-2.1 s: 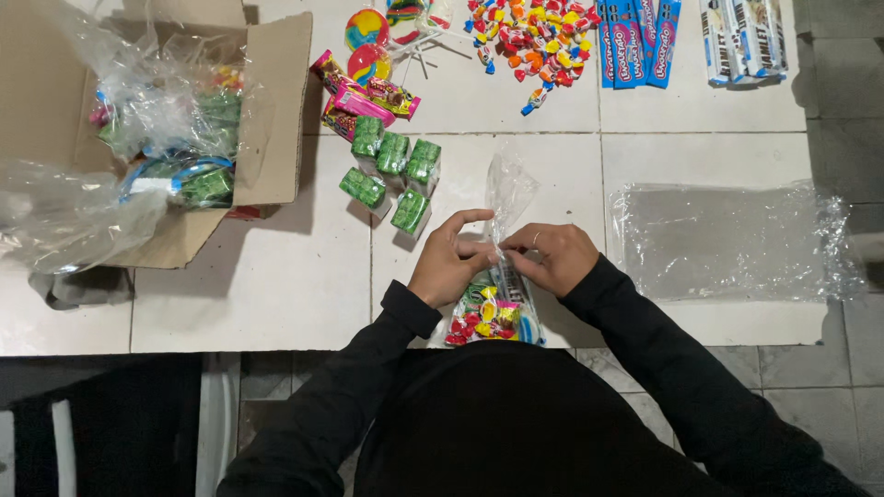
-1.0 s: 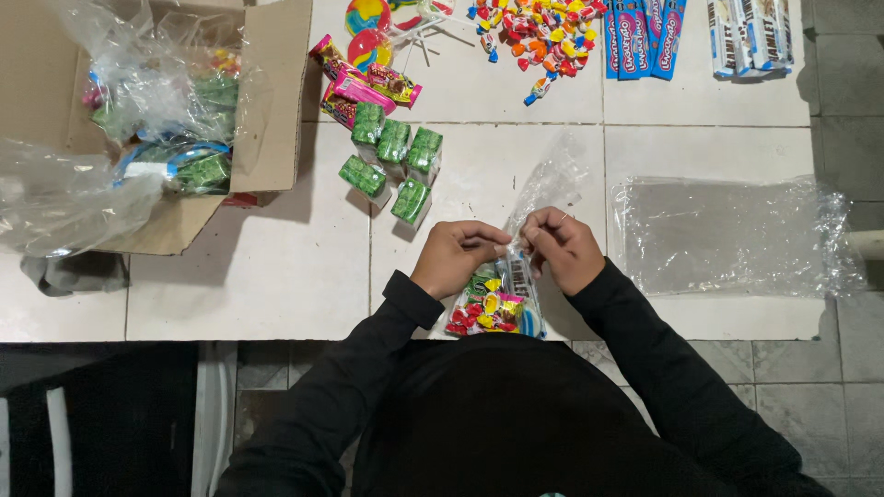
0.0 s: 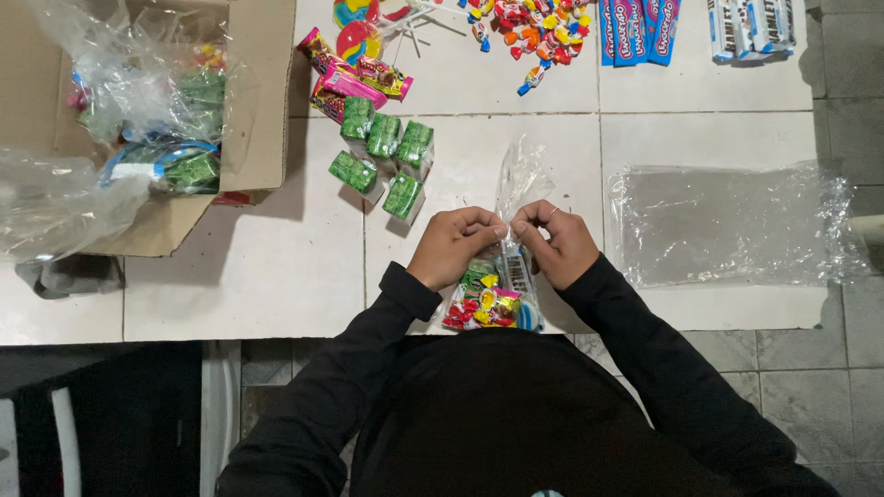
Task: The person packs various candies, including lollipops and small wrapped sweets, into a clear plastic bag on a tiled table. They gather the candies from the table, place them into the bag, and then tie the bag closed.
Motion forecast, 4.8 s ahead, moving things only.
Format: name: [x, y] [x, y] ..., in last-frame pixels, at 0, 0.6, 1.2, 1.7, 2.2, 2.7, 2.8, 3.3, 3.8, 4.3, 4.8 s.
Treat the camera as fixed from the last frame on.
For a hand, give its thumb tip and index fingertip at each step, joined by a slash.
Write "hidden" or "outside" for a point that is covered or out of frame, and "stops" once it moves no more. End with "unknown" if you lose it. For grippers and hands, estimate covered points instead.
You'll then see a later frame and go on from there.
clear plastic bag filled with candies: [496, 283] [497, 284] [503, 283] [507, 275] [510, 280] [509, 287] [510, 287] [528, 276] [551, 272] [545, 269] [542, 275]
left hand: [504, 237]/[507, 235] [504, 238]/[507, 237] [524, 239]/[527, 236] [514, 220]/[516, 238] [535, 234]/[537, 239] [535, 259]/[536, 257] [538, 257]/[537, 254] [544, 232]/[545, 224] [558, 214]/[552, 212] [566, 209]/[557, 195] [571, 212]/[574, 239]
right hand: [521, 230]/[519, 237] [527, 236]/[532, 241] [548, 224]/[542, 232] [530, 238]/[541, 229] [552, 207]/[548, 194] [531, 225]/[530, 205] [535, 226]/[534, 207] [536, 216]/[530, 208] [563, 210]/[582, 188] [556, 207]/[545, 201] [552, 201]/[551, 188]

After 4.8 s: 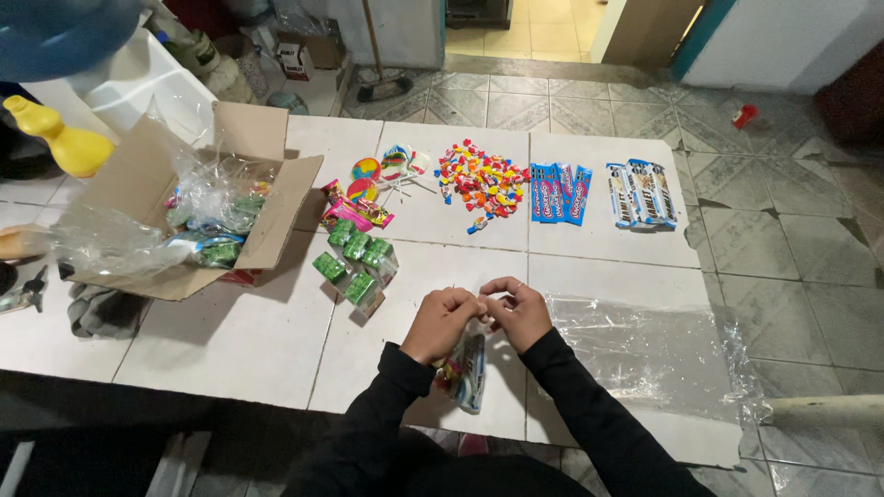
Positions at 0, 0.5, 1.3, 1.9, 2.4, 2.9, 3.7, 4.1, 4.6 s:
clear plastic bag filled with candies: [466, 362] [458, 362] [459, 360] [459, 361] [465, 367] [469, 375] [467, 373] [461, 366] [446, 362]
left hand: [481, 305]/[484, 328] [485, 312]/[489, 322] [481, 309]/[480, 317] [484, 307]/[481, 323] [492, 319]/[483, 325] [497, 348]/[484, 330] [489, 373]/[486, 321] [461, 344]/[474, 334] [432, 324]/[455, 335]
right hand: [483, 305]/[485, 297] [492, 296]/[481, 289] [486, 309]/[484, 289] [492, 313]/[481, 308] [492, 304]/[474, 320] [495, 308]/[487, 340] [511, 298]/[475, 332] [515, 293]/[478, 310] [484, 325]/[473, 335]

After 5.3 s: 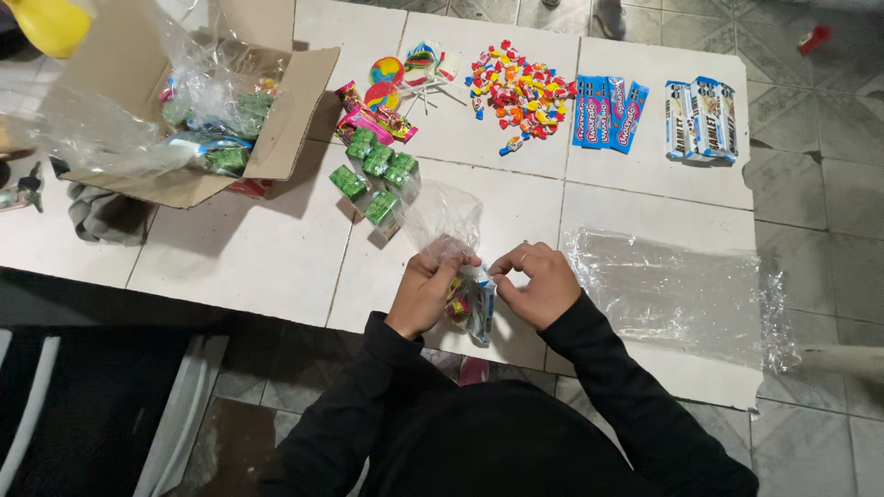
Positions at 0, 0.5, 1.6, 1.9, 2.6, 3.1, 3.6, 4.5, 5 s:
clear plastic bag filled with candies: [470, 295] [468, 303] [476, 290] [476, 290] [478, 288] [491, 295] [487, 315] [482, 282] [477, 279]
left hand: [464, 264]/[477, 274] [461, 261]/[480, 277] [472, 265]/[482, 278] [468, 259]/[477, 274] [470, 265]/[490, 273] [487, 273]/[508, 260] [498, 299]/[503, 258] [475, 260]/[496, 242] [480, 251]/[497, 239]
right hand: [497, 284]/[499, 280] [494, 305]/[503, 314] [501, 275]/[518, 268] [499, 283]/[509, 274] [492, 275]/[495, 272] [505, 276]/[501, 268] [508, 268]/[505, 269] [509, 258]/[512, 241] [517, 231]/[512, 228]

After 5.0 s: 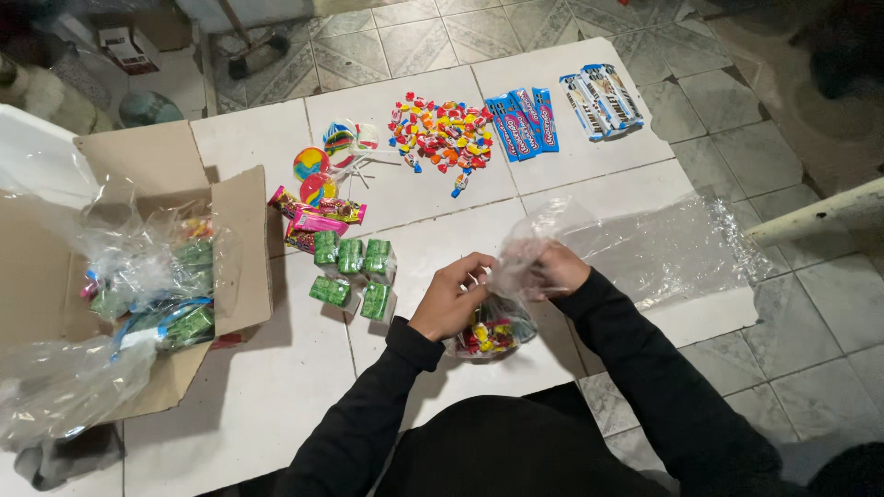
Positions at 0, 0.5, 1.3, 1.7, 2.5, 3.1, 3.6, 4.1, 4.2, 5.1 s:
left hand: [488, 292]/[498, 274] [491, 288]/[491, 283] [499, 278]/[508, 267] [485, 271]/[500, 259] [497, 274]/[506, 265] [493, 269]/[499, 263] [518, 296]/[514, 281] [501, 272]/[502, 282] [498, 271]/[504, 279] [509, 281]/[496, 286]
right hand: [507, 256]/[499, 255] [503, 276]/[511, 270] [511, 290]/[517, 287] [508, 290]/[509, 289] [525, 272]/[521, 276] [522, 294]/[511, 283] [525, 297]/[527, 296] [528, 303]/[531, 302] [536, 302]/[539, 296] [531, 307]/[535, 306]

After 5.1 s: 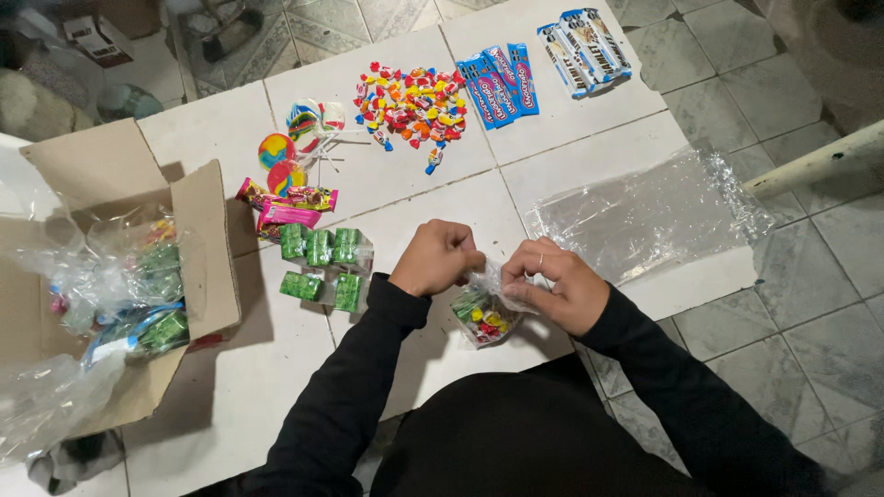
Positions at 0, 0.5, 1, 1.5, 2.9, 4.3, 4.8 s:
left hand: [485, 268]/[472, 274] [506, 288]/[509, 284] [492, 254]/[489, 256] [479, 264]/[485, 255] [448, 220]/[448, 220] [452, 233]/[451, 216] [452, 235]/[451, 218]
right hand: [502, 297]/[508, 296] [514, 291]/[523, 298] [521, 288]/[530, 289] [512, 264]/[519, 270] [510, 275]/[518, 252] [511, 258]/[513, 250] [496, 267]/[511, 230]

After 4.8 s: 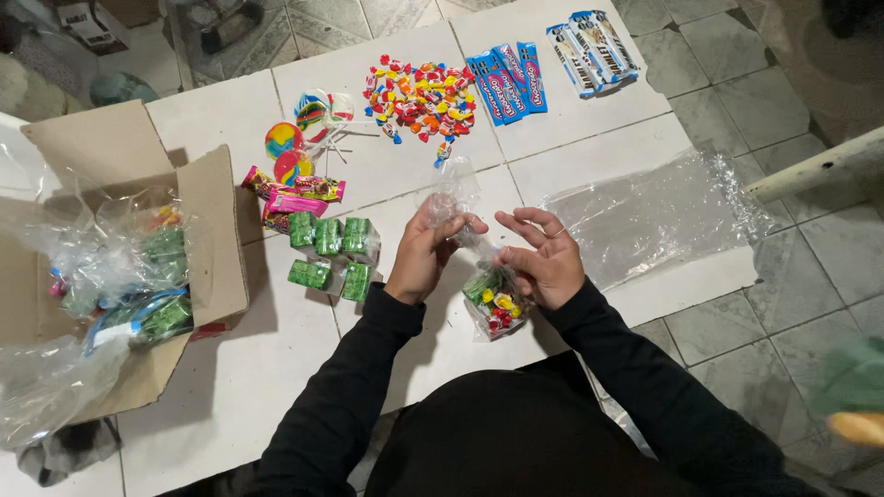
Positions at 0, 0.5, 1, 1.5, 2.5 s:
left hand: [463, 226]/[462, 209] [470, 226]/[463, 214] [475, 223]/[469, 212] [470, 234]/[456, 222] [452, 253]/[465, 213]
right hand: [505, 259]/[520, 224] [487, 278]/[507, 211] [475, 249]/[502, 172] [465, 235]/[487, 158] [454, 207]/[464, 183]

